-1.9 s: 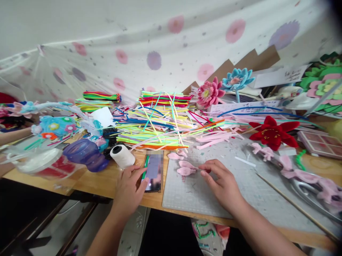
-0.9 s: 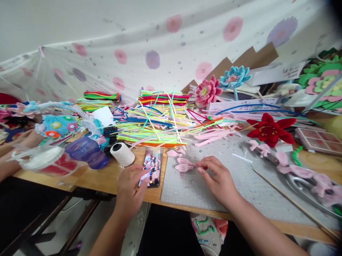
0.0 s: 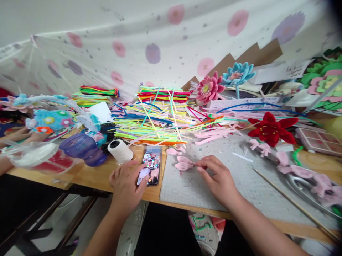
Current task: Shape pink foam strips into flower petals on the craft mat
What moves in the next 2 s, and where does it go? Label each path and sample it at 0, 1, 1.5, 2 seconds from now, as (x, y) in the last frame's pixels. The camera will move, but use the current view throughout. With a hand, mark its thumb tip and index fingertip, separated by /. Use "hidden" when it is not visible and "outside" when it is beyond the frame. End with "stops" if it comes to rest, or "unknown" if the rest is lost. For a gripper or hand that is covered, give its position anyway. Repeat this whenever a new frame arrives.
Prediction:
left hand: (146, 175)/(146, 166) (137, 188)/(141, 181) (141, 202)/(144, 189) (143, 192)/(143, 181)
right hand: (199, 168)/(195, 166) (201, 164)/(197, 164) (202, 162)/(197, 163) (202, 161)/(198, 163)

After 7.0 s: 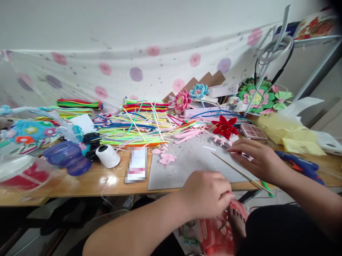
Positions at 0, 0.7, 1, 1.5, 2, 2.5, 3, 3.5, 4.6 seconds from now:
long wooden stick: (239, 171) (239, 171) (236, 170) (234, 168) (193, 149) (194, 151) (192, 156) (192, 156) (206, 162)
left hand: (235, 196)/(232, 197) (206, 150)/(200, 155) (206, 152)/(201, 155) (203, 146)/(203, 147) (194, 146)/(195, 141) (195, 146)/(196, 145) (195, 146)/(196, 146) (195, 147)/(197, 146) (211, 159)/(210, 162)
right hand: (234, 155)/(228, 152) (229, 142)/(228, 144) (227, 161)/(224, 161) (220, 147)/(215, 143) (210, 139)/(206, 139) (238, 130)/(234, 131) (278, 174)/(267, 172) (286, 180)/(289, 188) (196, 135)/(192, 135)

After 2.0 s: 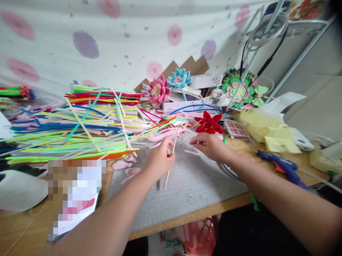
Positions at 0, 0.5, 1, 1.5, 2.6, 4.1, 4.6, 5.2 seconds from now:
long wooden stick: (170, 163) (172, 166) (170, 174) (169, 174) (188, 184) (193, 187) stops
pink fuzzy strip: hidden hidden hidden hidden hidden (179, 138) (173, 153) (179, 159)
left hand: (172, 157)/(174, 149) (173, 157)/(174, 155) (174, 157)/(175, 156) (174, 157)/(176, 156) (195, 178)/(194, 181) (173, 148)/(170, 142) (174, 142)/(171, 147) (177, 145)/(175, 150)
right hand: (193, 146)/(188, 145) (224, 133)/(220, 133) (277, 195)/(261, 190) (276, 192)/(279, 201) (175, 140)/(170, 139) (181, 146)/(187, 147) (179, 152)/(185, 153) (184, 155)/(177, 151)

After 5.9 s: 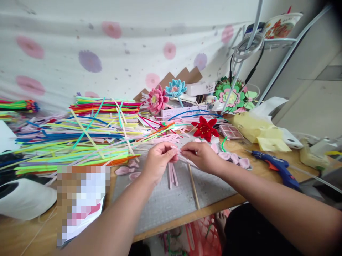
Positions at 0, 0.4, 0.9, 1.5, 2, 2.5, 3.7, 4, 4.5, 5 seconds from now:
pink fuzzy strip: (179, 153) (178, 153) (177, 153) (191, 181) (188, 182) stops
pink fuzzy strip: (175, 175) (175, 175) (175, 175) (175, 175) (175, 175) (172, 168) (177, 135) (174, 146) (178, 153) (179, 153)
left hand: (178, 148)/(177, 148) (174, 145)/(172, 150) (172, 145)/(169, 151) (163, 144)/(163, 145) (169, 160)/(173, 160) (168, 164)/(173, 167) (166, 143)/(168, 139) (167, 140)/(167, 141) (178, 150)/(177, 151) (177, 150)/(176, 153)
right hand: (183, 152)/(180, 155) (180, 156)/(181, 153) (183, 155)/(185, 157) (183, 169)/(188, 170) (174, 174)/(172, 177) (173, 176)/(174, 177) (198, 134)/(190, 129) (183, 147)/(179, 153) (180, 153)/(181, 159) (178, 155)/(178, 162)

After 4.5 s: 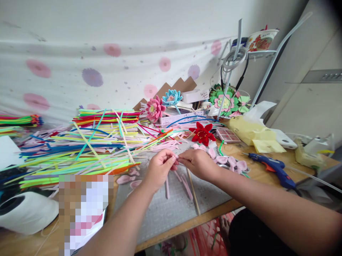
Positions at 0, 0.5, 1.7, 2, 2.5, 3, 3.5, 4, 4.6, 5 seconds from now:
pink fuzzy strip: (177, 160) (177, 160) (174, 157) (175, 171) (175, 187) stops
pink fuzzy strip: (177, 176) (177, 176) (177, 176) (170, 172) (163, 169) (163, 152) (175, 158) (177, 159) (174, 158) (174, 156)
left hand: (176, 157)/(176, 158) (176, 157)/(175, 160) (169, 151)/(166, 155) (169, 158)/(167, 162) (169, 175)/(170, 177) (172, 155)/(170, 160) (174, 155)/(173, 156) (172, 154)/(171, 159) (170, 153)/(168, 155) (169, 157)/(171, 154)
right hand: (179, 160)/(180, 166) (177, 162)/(178, 169) (180, 162)/(181, 168) (185, 162)/(183, 165) (178, 176)/(176, 176) (178, 167)/(171, 156) (176, 167)/(174, 169) (181, 156)/(179, 159) (179, 159)/(176, 161) (181, 157)/(178, 159)

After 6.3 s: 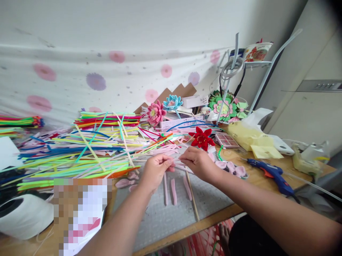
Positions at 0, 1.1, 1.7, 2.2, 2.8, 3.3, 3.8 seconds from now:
pink fuzzy strip: (177, 161) (184, 164) (182, 164) (181, 164) (182, 174) (186, 187) (186, 187)
pink fuzzy strip: (166, 188) (166, 188) (166, 188) (166, 188) (166, 188) (166, 190) (179, 166)
left hand: (173, 160)/(173, 161) (179, 166)/(175, 173) (177, 167)/(175, 172) (174, 165)/(172, 171) (166, 160)/(164, 165) (165, 176)/(164, 179) (179, 168)/(177, 171)
right hand: (182, 160)/(178, 161) (187, 161)/(183, 160) (190, 164)/(187, 162) (188, 163)/(194, 165) (187, 178)/(194, 182) (188, 170)/(189, 174) (178, 158)/(181, 163)

